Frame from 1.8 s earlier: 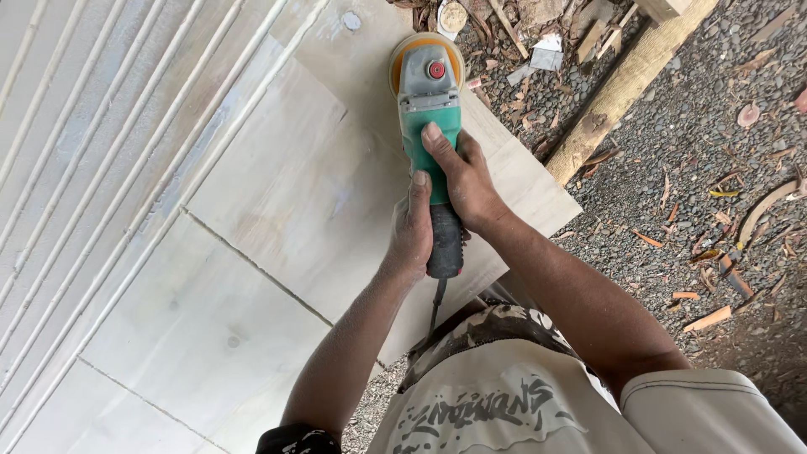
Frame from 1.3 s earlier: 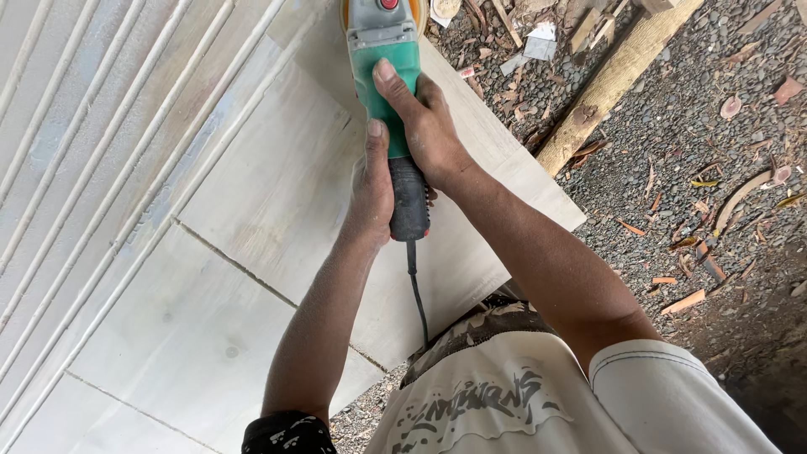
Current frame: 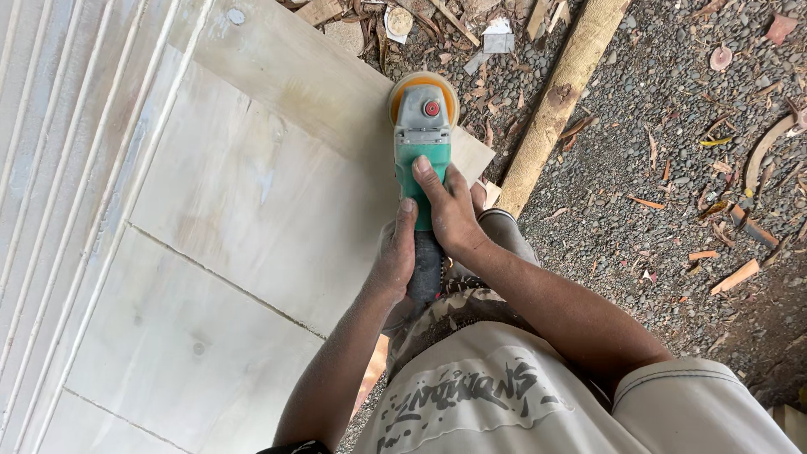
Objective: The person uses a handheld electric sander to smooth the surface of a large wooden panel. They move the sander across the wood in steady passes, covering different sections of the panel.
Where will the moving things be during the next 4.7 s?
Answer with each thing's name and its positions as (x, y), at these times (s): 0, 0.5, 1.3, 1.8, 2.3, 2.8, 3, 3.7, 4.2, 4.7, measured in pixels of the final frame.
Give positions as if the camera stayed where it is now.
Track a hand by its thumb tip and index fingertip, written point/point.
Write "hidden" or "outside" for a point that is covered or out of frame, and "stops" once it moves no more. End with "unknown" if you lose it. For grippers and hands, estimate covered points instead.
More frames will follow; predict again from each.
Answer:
green and grey electric sander: (422, 163) (468, 193) (376, 151) (371, 128) (342, 137) (384, 115) (375, 117) (344, 140) (365, 144) (288, 207)
left hand: (405, 200)/(439, 211) (445, 225)/(463, 220) (363, 194)/(411, 199) (366, 179)/(416, 189) (339, 189)/(401, 191) (374, 167)/(423, 174) (368, 168)/(422, 172) (352, 186)/(408, 170) (378, 188)/(435, 181) (300, 248)/(362, 219)
right hand: (422, 163)/(420, 174) (470, 191)/(460, 197) (363, 149)/(370, 161) (360, 130)/(385, 137) (327, 144)/(357, 148) (377, 119)/(402, 131) (369, 117)/(399, 123) (325, 149)/(355, 144) (344, 153)/(371, 152) (270, 220)/(314, 201)

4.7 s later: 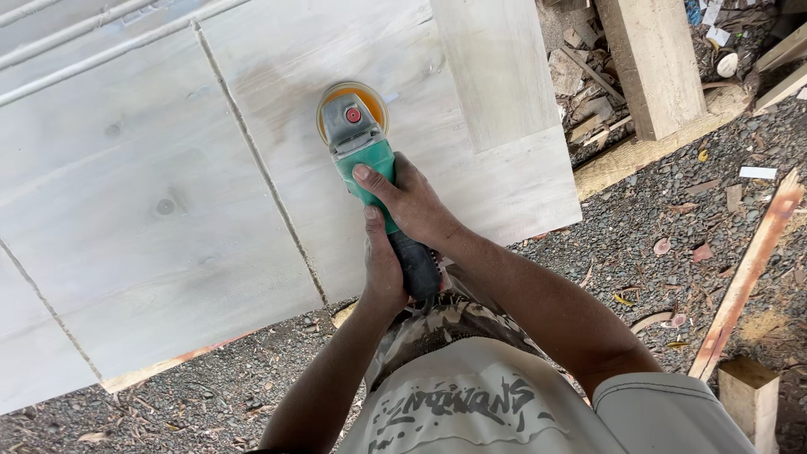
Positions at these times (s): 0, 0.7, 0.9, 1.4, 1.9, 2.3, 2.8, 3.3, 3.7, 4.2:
green and grey electric sander: (367, 166) (478, 110) (488, 93) (406, 108) (503, 112) (409, 79) (353, 26) (523, 17) (379, 34) (369, 14)
left hand: (365, 209)/(420, 217) (466, 155)/(492, 181) (475, 134)/(499, 168) (396, 154)/(444, 177) (485, 148)/(502, 179) (397, 122)/(444, 153) (333, 80)/(392, 129) (495, 71)/(512, 111) (368, 96)/(429, 127) (359, 81)/(420, 119)
right hand: (360, 169)/(374, 175) (481, 107)/(466, 121) (492, 88)/(476, 108) (401, 107)/(404, 126) (508, 106)/(488, 116) (406, 76)/(399, 88) (346, 28)/(342, 57) (535, 7)/(491, 26) (377, 34)/(369, 54) (366, 19)/(373, 48)

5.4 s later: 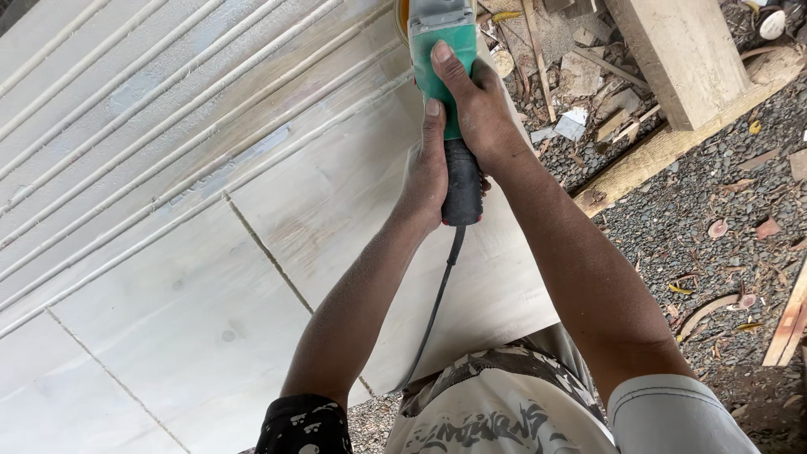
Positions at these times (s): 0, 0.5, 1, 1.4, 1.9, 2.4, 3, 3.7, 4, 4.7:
green and grey electric sander: (445, 49) (449, 53) (463, 37) (476, 4) outside (459, 3) (477, 23) (477, 29) (489, 38) (511, 50)
left hand: (431, 105)/(475, 138) (445, 114)/(489, 139) (460, 99)/(504, 125) (466, 69)/(507, 108) (471, 62)/(507, 104) (454, 73)/(499, 109) (468, 84)/(507, 117) (478, 88)/(520, 116) (502, 92)/(534, 107) (529, 106)/(581, 105)
right hand: (445, 49)/(443, 67) (455, 57)/(442, 78) (470, 40)/(461, 63) (484, 10)/(472, 34) (489, 5)/(492, 25) (466, 16)/(462, 32) (483, 27)/(494, 44) (489, 26)/(462, 55) (508, 32)/(471, 73) (530, 46)/(491, 69)

